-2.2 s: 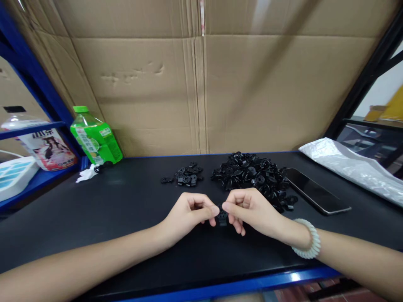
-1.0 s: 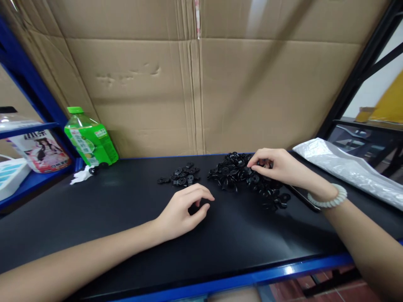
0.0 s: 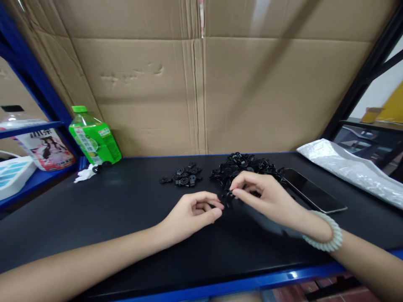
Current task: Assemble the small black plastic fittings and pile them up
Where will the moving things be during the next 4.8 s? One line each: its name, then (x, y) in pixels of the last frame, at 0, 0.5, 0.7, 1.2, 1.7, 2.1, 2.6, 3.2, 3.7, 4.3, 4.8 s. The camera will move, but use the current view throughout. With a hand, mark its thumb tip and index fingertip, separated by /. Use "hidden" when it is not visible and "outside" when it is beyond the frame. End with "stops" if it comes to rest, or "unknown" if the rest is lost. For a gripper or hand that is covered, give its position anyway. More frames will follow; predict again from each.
small black plastic fitting: (227, 198) (220, 213) (220, 214) (220, 213) (180, 175) hidden hidden hidden hidden hidden hidden
small black plastic fitting: hidden hidden hidden hidden hidden (236, 187) (233, 192) (217, 211) (219, 215) stops
left hand: (220, 211)/(222, 206) (220, 207)/(217, 223) (219, 208)/(217, 224) (221, 209)/(219, 218) (183, 169)/(184, 167) (207, 202)/(216, 198) (217, 215)/(221, 196) (216, 206)/(212, 217) (218, 209)/(214, 219) stops
right hand: (234, 190)/(234, 194) (220, 206)/(220, 207) (220, 207)/(222, 212) (220, 207)/(223, 212) (225, 222)/(227, 230) (241, 186)/(235, 185) (232, 190)/(234, 193) (221, 202)/(223, 211) (219, 210)/(223, 214) stops

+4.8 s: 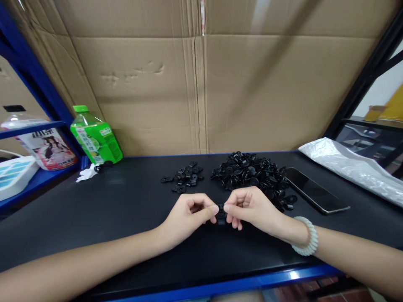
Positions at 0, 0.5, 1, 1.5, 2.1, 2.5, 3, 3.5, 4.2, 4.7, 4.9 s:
small black plastic fitting: (222, 214) (214, 201) hidden hidden hidden hidden hidden hidden hidden hidden hidden
small black plastic fitting: hidden hidden hidden (266, 198) (221, 208) (222, 212) (222, 214) (199, 181) hidden hidden hidden
small black plastic fitting: hidden hidden hidden hidden hidden hidden hidden hidden (228, 181) (227, 192) (226, 200)
left hand: (221, 209)/(217, 218) (211, 193)/(210, 197) (200, 186)/(204, 181) (212, 204)/(219, 201) (216, 204)/(223, 201) (220, 205)/(216, 212) (221, 206)/(216, 215) (199, 177)/(195, 184) (210, 206)/(216, 204) (213, 207)/(218, 199) (221, 215)/(221, 201)
right hand: (221, 210)/(227, 215) (224, 200)/(220, 203) (261, 170)/(257, 172) (265, 192)/(268, 198) (223, 203)/(223, 209) (221, 204)/(222, 214) (222, 207)/(224, 217) (223, 208)/(216, 216) (243, 182)/(228, 177) (234, 188)/(234, 189) (228, 195)/(224, 195)

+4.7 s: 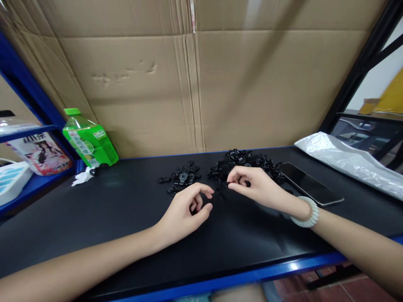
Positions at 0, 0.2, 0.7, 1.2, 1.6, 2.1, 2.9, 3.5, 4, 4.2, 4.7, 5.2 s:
small black plastic fitting: (222, 190) (221, 198) (217, 204) (219, 210) (207, 196) hidden hidden hidden hidden hidden hidden hidden
small black plastic fitting: hidden hidden hidden hidden hidden hidden (248, 181) (218, 200) (217, 208) (217, 208) (216, 206) (179, 171)
left hand: (209, 206)/(214, 197) (216, 212)/(216, 199) (215, 201)/(209, 212) (217, 204)/(212, 215) (205, 187)/(203, 192) (179, 168)/(181, 165) (207, 204)/(216, 201) (217, 205)/(217, 204) (215, 205)/(217, 209) (214, 205)/(217, 209) (214, 204)/(216, 205) (178, 168)/(179, 165)
right hand: (229, 185)/(229, 186) (223, 192)/(220, 193) (219, 194)/(217, 200) (218, 202)/(221, 206) (219, 197)/(212, 197) (219, 206)/(215, 219) (249, 175)/(256, 180) (224, 194)/(225, 201) (215, 205)/(220, 206) (216, 204)/(220, 208) (215, 203)/(221, 206) (216, 213)/(215, 220)

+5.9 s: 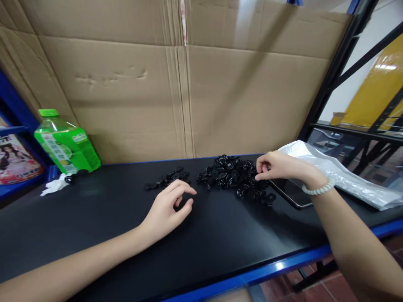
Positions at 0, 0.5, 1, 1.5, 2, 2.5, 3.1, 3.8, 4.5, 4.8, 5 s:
small black plastic fitting: (257, 176) (245, 163) (202, 210) (200, 208) (199, 212) (200, 213) (175, 183) hidden hidden hidden hidden
left hand: (190, 199)/(195, 197) (190, 201)/(196, 199) (198, 204)/(191, 201) (198, 210)/(195, 202) (199, 208)/(192, 205) (199, 206)/(195, 204) (175, 182)/(177, 182) (193, 208)/(199, 209) (197, 217)/(204, 219) (201, 225)/(210, 226) (201, 223)/(211, 224)
right hand: (256, 177)/(262, 176) (247, 161)/(248, 162) (201, 218)/(204, 208) (199, 215)/(205, 204) (200, 209)/(204, 213) (201, 208)/(204, 215) (209, 216)/(207, 227) (247, 217)/(235, 182) (231, 176)/(224, 174) (236, 190)/(239, 190) (238, 192)/(240, 192)

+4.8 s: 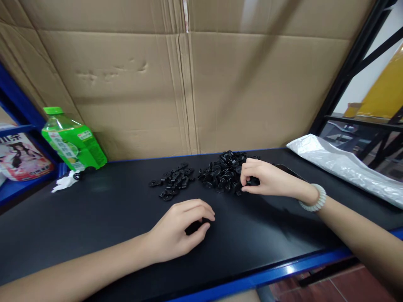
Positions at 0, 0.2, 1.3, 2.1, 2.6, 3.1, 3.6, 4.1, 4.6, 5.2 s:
small black plastic fitting: hidden (247, 187) (210, 215) (177, 177) hidden hidden hidden hidden hidden hidden
small black plastic fitting: hidden hidden hidden hidden (236, 185) (233, 181) (226, 195) (214, 213) (213, 213) (213, 216)
left hand: (208, 225)/(218, 226) (208, 223)/(218, 225) (208, 208)/(207, 228) (178, 173)/(179, 175) (204, 215)/(215, 210) (204, 216)/(215, 212) (210, 219)/(215, 214) (216, 218)/(213, 213) (212, 211)/(206, 217) (211, 213)/(206, 220)
right hand: (244, 188)/(247, 188) (247, 190)/(248, 190) (208, 211)/(213, 214) (212, 230)/(211, 242) (241, 186)/(234, 185) (234, 175)/(233, 177) (228, 184)/(227, 183) (216, 214)/(219, 214) (213, 214)/(217, 215) (213, 219)/(220, 218)

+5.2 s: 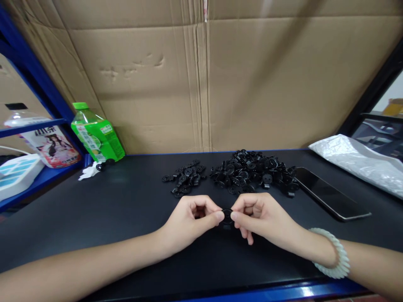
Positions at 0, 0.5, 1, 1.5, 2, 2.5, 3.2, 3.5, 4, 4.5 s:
small black plastic fitting: (227, 218) (229, 221) (189, 174) hidden hidden hidden hidden hidden hidden hidden
small black plastic fitting: hidden hidden (244, 197) (244, 197) (232, 199) (226, 215) (228, 225) (229, 224) (229, 223) (223, 216)
left hand: (226, 215)/(219, 221) (225, 219)/(221, 223) (189, 174)/(190, 169) (213, 217)/(224, 210) (222, 212)/(225, 202) (227, 221)/(219, 226) (228, 220)/(222, 231) (228, 221)/(223, 231) (228, 221)/(223, 230) (219, 208)/(219, 208)
right hand: (228, 222)/(234, 221) (230, 221)/(235, 225) (233, 233)/(233, 243) (255, 187)/(248, 182) (243, 197)/(238, 190) (238, 217)/(231, 213) (229, 221)/(237, 215) (230, 224)/(239, 217) (230, 228)/(243, 216) (228, 224)/(233, 214)

